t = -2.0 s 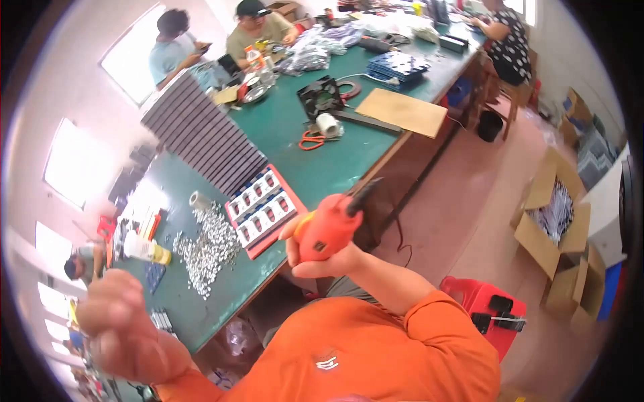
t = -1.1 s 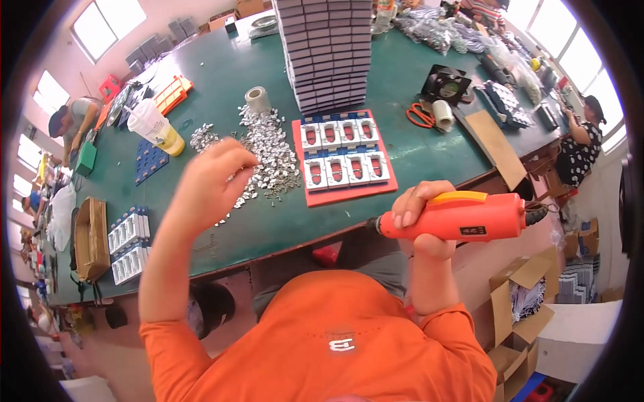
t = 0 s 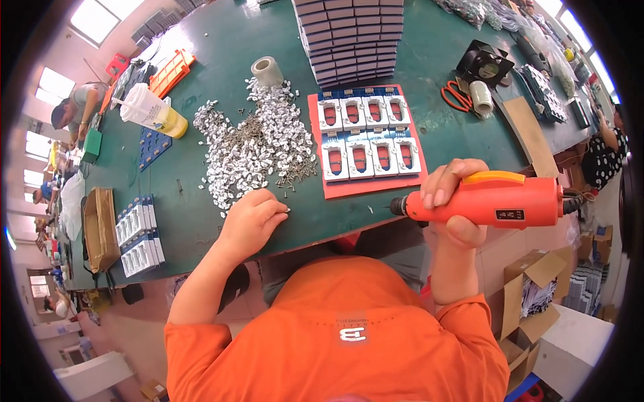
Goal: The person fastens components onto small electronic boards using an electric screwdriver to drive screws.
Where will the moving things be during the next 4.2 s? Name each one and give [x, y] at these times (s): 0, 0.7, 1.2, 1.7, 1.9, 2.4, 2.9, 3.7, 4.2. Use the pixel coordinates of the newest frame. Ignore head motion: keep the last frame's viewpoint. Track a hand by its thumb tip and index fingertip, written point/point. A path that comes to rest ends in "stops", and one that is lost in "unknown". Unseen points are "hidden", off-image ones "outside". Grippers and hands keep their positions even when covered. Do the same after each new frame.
orange electric screwdriver: [485, 201] [483, 205] [483, 203] [503, 127] [496, 96] [387, 21] [374, 24] [342, 25] [459, 101]
left hand: [282, 216]/[279, 209] [279, 207]/[279, 202] [285, 215]/[283, 210] [337, 102]/[334, 99] [345, 104]/[340, 102] [345, 109]/[339, 106] [346, 109]/[341, 106] [345, 111]/[340, 106] [270, 173]/[268, 167]
right hand: [452, 231]/[458, 162] [449, 232]/[456, 166] [442, 231]/[451, 168] [455, 157]/[460, 88] [451, 119]/[444, 56] [345, 56]/[341, 19] [334, 59]/[332, 24] [314, 72]/[313, 46] [423, 149]/[404, 79]

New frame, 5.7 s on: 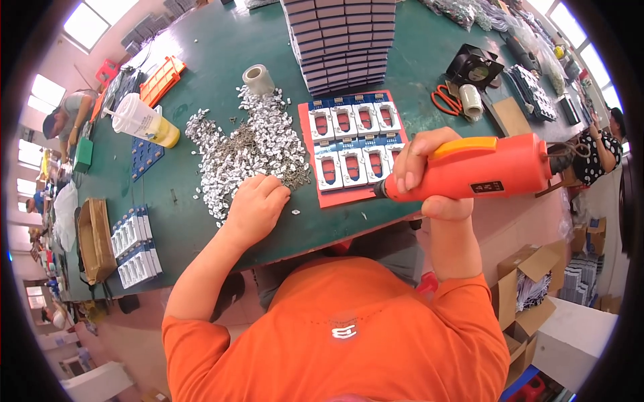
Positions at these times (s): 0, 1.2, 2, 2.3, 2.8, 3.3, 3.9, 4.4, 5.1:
orange electric screwdriver: [469, 170] [486, 170] [468, 59] [407, 38] [395, 34] [371, 29] [484, 107] [487, 160] [481, 164]
left hand: [285, 200]/[285, 197] [296, 201]/[294, 198] [354, 111]/[348, 108] [355, 112]/[349, 109] [356, 112]/[351, 108] [355, 112]/[349, 108] [260, 163]/[259, 159] [279, 178]/[276, 175] [280, 207]/[283, 200]
right hand: [425, 215]/[421, 143] [444, 214]/[435, 145] [419, 83]/[411, 34] [366, 68]/[365, 30] [354, 70]/[353, 34] [341, 71]/[341, 46] [462, 134]/[440, 73] [460, 198]/[450, 126] [456, 200]/[447, 132]

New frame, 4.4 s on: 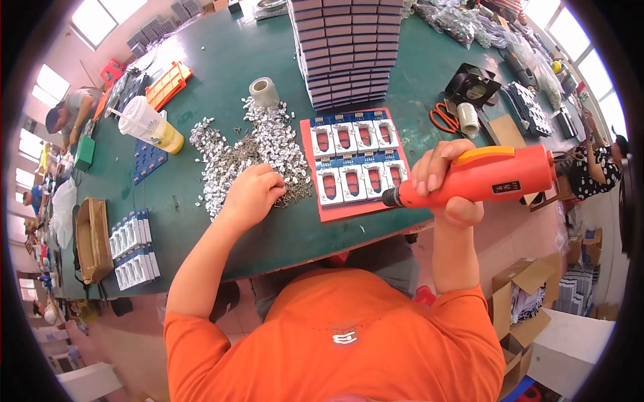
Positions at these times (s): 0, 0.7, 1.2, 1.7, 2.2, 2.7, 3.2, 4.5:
orange electric screwdriver: [480, 177] [474, 181] [477, 184] [479, 187] [482, 190] [497, 177] [505, 140] [424, 59]
small white plastic clip: hidden [287, 223] [286, 224] [288, 223] [287, 223] [309, 178] hidden hidden
left hand: [281, 190]/[278, 187] [281, 219]/[284, 212] [277, 211]/[279, 206] [284, 224]/[282, 220] [285, 228]/[284, 222] [304, 182]/[300, 179] [375, 124]/[367, 122] [374, 127]/[370, 123]
right hand: [454, 213]/[446, 145] [450, 215]/[443, 151] [452, 217]/[446, 155] [452, 222]/[447, 156] [456, 223]/[451, 160] [469, 211]/[464, 148] [475, 163]/[471, 108] [387, 83]/[390, 54]

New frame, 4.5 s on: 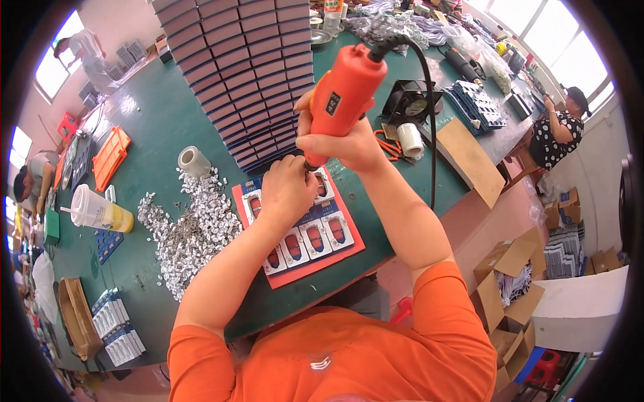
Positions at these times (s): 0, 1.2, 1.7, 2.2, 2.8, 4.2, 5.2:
orange electric screwdriver: [342, 100] [408, 163] [413, 162] [425, 165] [409, 158] [400, 162] [421, 176]
blue circuit panel with eight white housings: [296, 221] [296, 221] [295, 216] [283, 220] [100, 343] [108, 328] [108, 328]
left hand: [309, 174]/[304, 171] [209, 241]/[207, 239] [319, 261]/[313, 230] [314, 262]/[310, 214] [121, 364]/[104, 338] [102, 351]/[102, 343] outside
right hand: [302, 143]/[303, 104] [368, 200]/[370, 155] [385, 189]/[389, 144] [396, 180]/[399, 142] [382, 179]/[384, 139] [383, 191]/[387, 147] [382, 203]/[389, 160]

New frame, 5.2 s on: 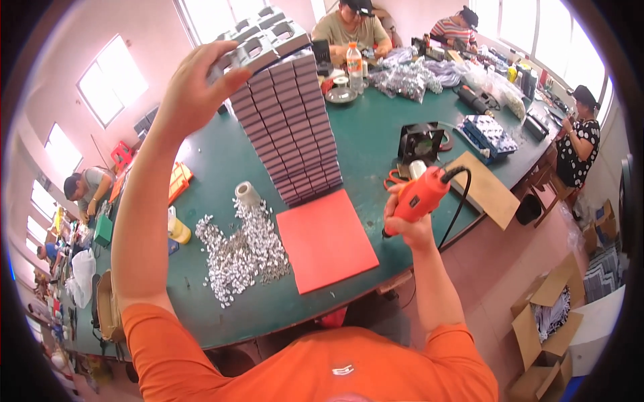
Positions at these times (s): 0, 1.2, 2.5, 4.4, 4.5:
orange electric screwdriver: [418, 199] [420, 197] [415, 226] [417, 208] [418, 206]
blue circuit panel with eight white housings: [258, 42] [322, 239] stops
left hand: [250, 79]/[234, 51] [268, 246]/[255, 222] [267, 289]/[267, 280] unknown
right hand: [387, 223]/[391, 189] [394, 219]/[396, 183] [378, 245]/[384, 205] [382, 233]/[385, 194] [386, 230]/[388, 193]

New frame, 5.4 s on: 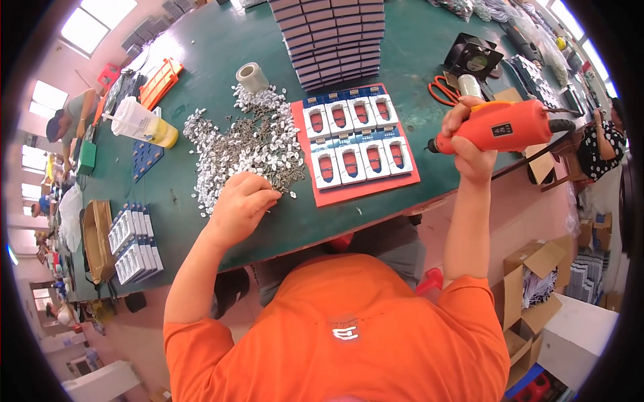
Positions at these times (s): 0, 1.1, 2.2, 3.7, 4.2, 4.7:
orange electric screwdriver: [495, 128] [492, 134] [496, 129] [491, 110] [494, 114] [499, 121]
left hand: [269, 203]/[274, 197] [275, 202]/[276, 197] [255, 188]/[260, 171] unknown
right hand: [451, 142]/[462, 96] [443, 148]/[458, 103] [454, 140]/[459, 97] [443, 125]/[458, 96] [450, 126]/[460, 94] [459, 133]/[465, 95]

